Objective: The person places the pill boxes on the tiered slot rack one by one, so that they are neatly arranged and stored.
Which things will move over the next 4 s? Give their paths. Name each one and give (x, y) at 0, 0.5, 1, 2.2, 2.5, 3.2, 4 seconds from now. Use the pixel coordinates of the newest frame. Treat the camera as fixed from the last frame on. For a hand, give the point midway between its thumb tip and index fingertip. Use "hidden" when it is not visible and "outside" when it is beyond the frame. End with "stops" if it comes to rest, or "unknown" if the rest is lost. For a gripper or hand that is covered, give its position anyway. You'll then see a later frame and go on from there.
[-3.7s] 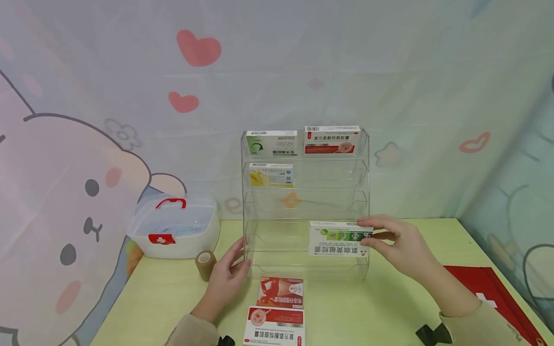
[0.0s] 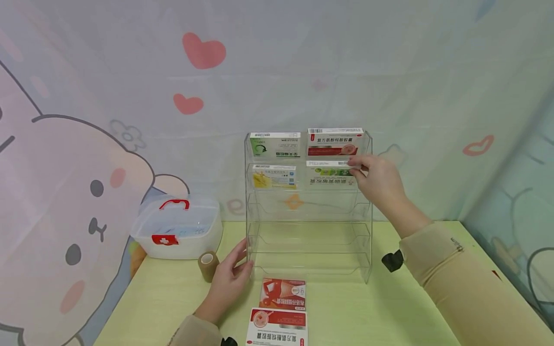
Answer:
right hand: (343, 169) (343, 170) (336, 180) (308, 257) (303, 267) (297, 275) (295, 281)

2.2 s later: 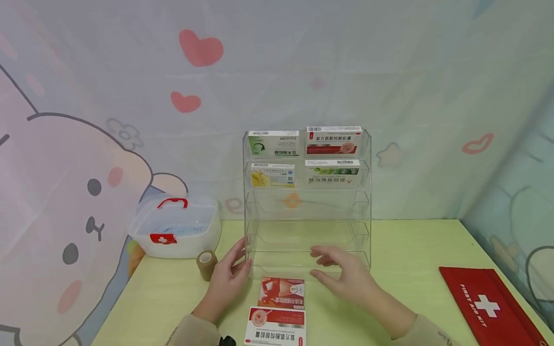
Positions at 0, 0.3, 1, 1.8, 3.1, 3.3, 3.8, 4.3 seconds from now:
red-orange pill box: (282, 293) (282, 293) (282, 293) (282, 293) (282, 294) (283, 295) (283, 293) (291, 273)
right hand: (307, 255) (301, 266) (295, 274) (294, 279) (289, 287) (290, 286) (293, 279) (302, 264)

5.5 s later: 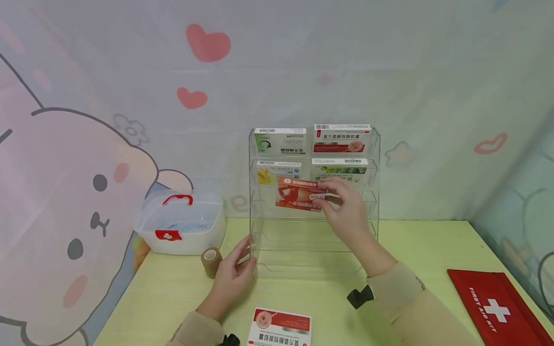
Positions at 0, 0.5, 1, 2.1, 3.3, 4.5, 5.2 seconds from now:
red-orange pill box: (300, 194) (293, 197) (286, 200) stops
right hand: (312, 193) (303, 194) (297, 197) (292, 198) (300, 216) (296, 284) (294, 310)

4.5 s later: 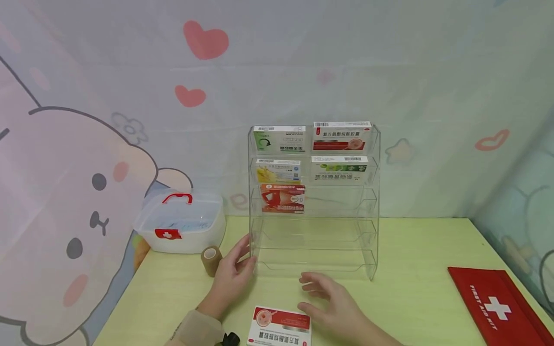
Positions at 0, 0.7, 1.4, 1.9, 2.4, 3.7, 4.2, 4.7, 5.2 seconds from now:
white and red pill box: (280, 328) (280, 328) (280, 328) (281, 324) (287, 318) (325, 245) (341, 208) (348, 187) (344, 181)
right hand: (296, 283) (294, 308) (294, 317) (296, 308) (301, 300) (339, 239) (356, 206) (362, 186) (356, 178)

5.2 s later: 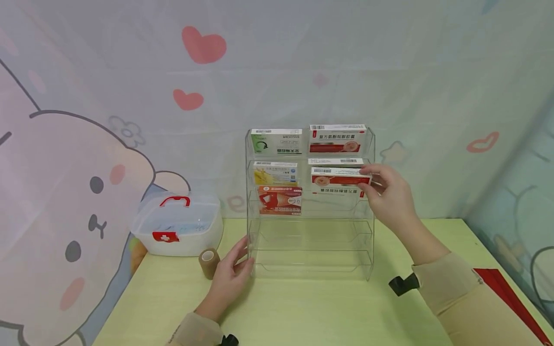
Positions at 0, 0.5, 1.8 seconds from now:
white and red pill box: (340, 183) (339, 185) (332, 201)
right hand: (352, 180) (352, 182) (344, 193)

